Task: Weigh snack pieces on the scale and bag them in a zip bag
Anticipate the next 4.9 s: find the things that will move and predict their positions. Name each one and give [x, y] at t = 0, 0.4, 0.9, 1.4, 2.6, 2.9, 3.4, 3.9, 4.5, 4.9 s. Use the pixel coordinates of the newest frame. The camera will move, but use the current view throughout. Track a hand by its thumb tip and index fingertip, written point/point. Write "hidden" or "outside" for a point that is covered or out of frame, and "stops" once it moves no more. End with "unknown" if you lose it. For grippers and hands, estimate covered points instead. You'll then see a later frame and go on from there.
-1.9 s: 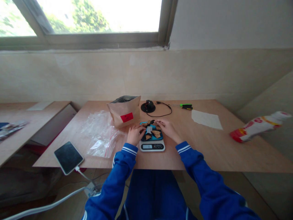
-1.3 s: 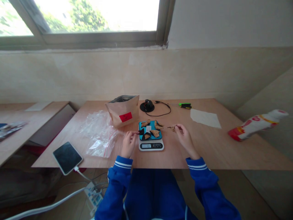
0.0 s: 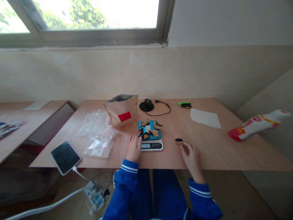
brown and black snack piece: [179, 141] [179, 142] [180, 142] [181, 142] [164, 133] [150, 127] hidden hidden hidden hidden
left hand: [140, 137]/[142, 132] [143, 134]/[144, 129] [141, 138]/[143, 132] [142, 143]/[143, 137] [144, 145]/[147, 136] [141, 146]/[145, 139] [140, 147]/[144, 141] [140, 146]/[144, 140] [141, 146]/[144, 140] [128, 149]/[132, 146]
right hand: [182, 146]/[181, 143] [182, 146]/[181, 143] [173, 135]/[170, 127] [158, 125]/[153, 123] [164, 136]/[163, 128] [149, 130]/[146, 122] [155, 133]/[154, 127] [161, 133]/[160, 130] [158, 133]/[158, 131] [177, 143]/[174, 140]

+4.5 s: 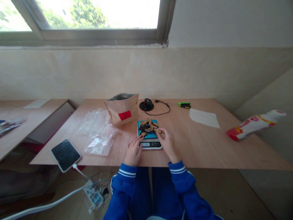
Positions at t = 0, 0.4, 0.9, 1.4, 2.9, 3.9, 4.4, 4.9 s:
brown paper pouch with red label: [123, 110] [123, 110] [123, 110] [123, 110] [120, 110] [119, 113] [120, 116] [120, 116]
left hand: [141, 144]/[144, 138] [128, 147]/[132, 144] [124, 150]/[128, 149] [124, 150]/[128, 149] [126, 113]/[128, 111] [132, 120]/[133, 119] [130, 126]/[132, 125] [130, 126]/[133, 124]
right hand: [158, 132]/[157, 130] [177, 142]/[174, 139] [182, 147]/[178, 146] [182, 148]/[178, 147] [129, 108]/[125, 112] [124, 113]/[123, 115] unknown

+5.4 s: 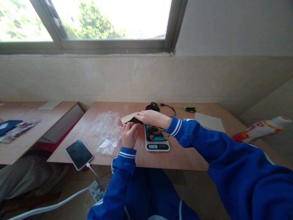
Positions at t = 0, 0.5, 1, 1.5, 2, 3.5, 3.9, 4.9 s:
brown paper pouch with red label: [130, 119] [136, 112] [137, 112] [138, 112] [137, 112] [133, 110] stops
tan snack piece: hidden [160, 124] [158, 134] [158, 133] [159, 135] hidden hidden hidden
dark snack piece: hidden hidden hidden hidden [151, 137] [151, 137] [146, 138] [137, 146]
left hand: [139, 126]/[140, 124] [136, 114]/[136, 113] [136, 113]/[136, 112] [137, 114]/[137, 113] [136, 112]/[136, 112] [150, 137]/[147, 135] [145, 139]/[143, 140] [135, 150]/[132, 150]
right hand: [140, 119]/[137, 119] [164, 125]/[161, 122] [161, 139]/[158, 138] [160, 141]/[158, 136] [178, 147]/[174, 143] [180, 151]/[176, 146] [187, 154]/[184, 150] [188, 158]/[184, 154]

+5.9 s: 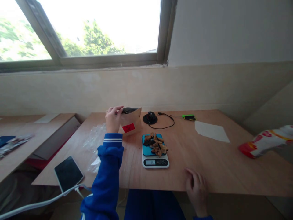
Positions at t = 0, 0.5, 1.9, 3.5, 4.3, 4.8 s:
clear zip bag: [96, 163] [104, 160] [135, 156] [145, 145] [147, 139] [142, 141]
bunch of brown snack pieces: [155, 145] [155, 145] [155, 145] [161, 138] [150, 140] [148, 146]
left hand: [121, 108]/[122, 106] [116, 159]/[112, 156] [125, 161]/[126, 158] [134, 140]/[134, 144] [142, 140]/[142, 145] [140, 143]/[140, 149]
right hand: [190, 176]/[186, 171] [190, 177]/[186, 171] [148, 154]/[148, 153] [161, 135]/[161, 132] [143, 134]/[145, 134] [144, 126]/[143, 136]

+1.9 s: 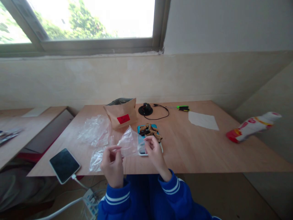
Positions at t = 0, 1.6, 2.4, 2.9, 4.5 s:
clear zip bag: [130, 144] [138, 132] [140, 126] [135, 128] [127, 144]
bunch of brown snack pieces: [150, 132] [156, 127] [145, 129] [142, 134] [128, 142]
left hand: [121, 149]/[121, 147] [129, 130]/[129, 134] [136, 129]/[137, 134] [134, 132]/[135, 138] [120, 139]/[122, 146]
right hand: [143, 142]/[143, 142] [156, 124]/[155, 122] [138, 124]/[140, 124] [138, 115]/[137, 126] [148, 129]/[141, 125]

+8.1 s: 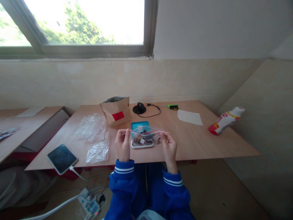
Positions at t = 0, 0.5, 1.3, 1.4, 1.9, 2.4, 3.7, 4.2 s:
clear zip bag: [146, 137] [148, 139] [156, 137] [158, 137] [149, 143] [147, 145] [146, 146] [148, 148]
bunch of brown snack pieces: [146, 140] [149, 142] [155, 141] [157, 140] [149, 147] [147, 147] [146, 148] [148, 149]
left hand: [131, 130]/[131, 134] [128, 127]/[131, 130] [128, 132]/[135, 133] [131, 132]/[135, 129] [135, 134]/[136, 134] [131, 136]/[131, 137] [133, 140]/[135, 141] [134, 140]/[135, 143]
right hand: [161, 133]/[158, 134] [168, 132]/[165, 134] [175, 133]/[172, 134] [174, 134]/[172, 137] [162, 135]/[161, 135] [165, 135]/[161, 136] [160, 137]/[156, 139] [164, 140]/[159, 141]

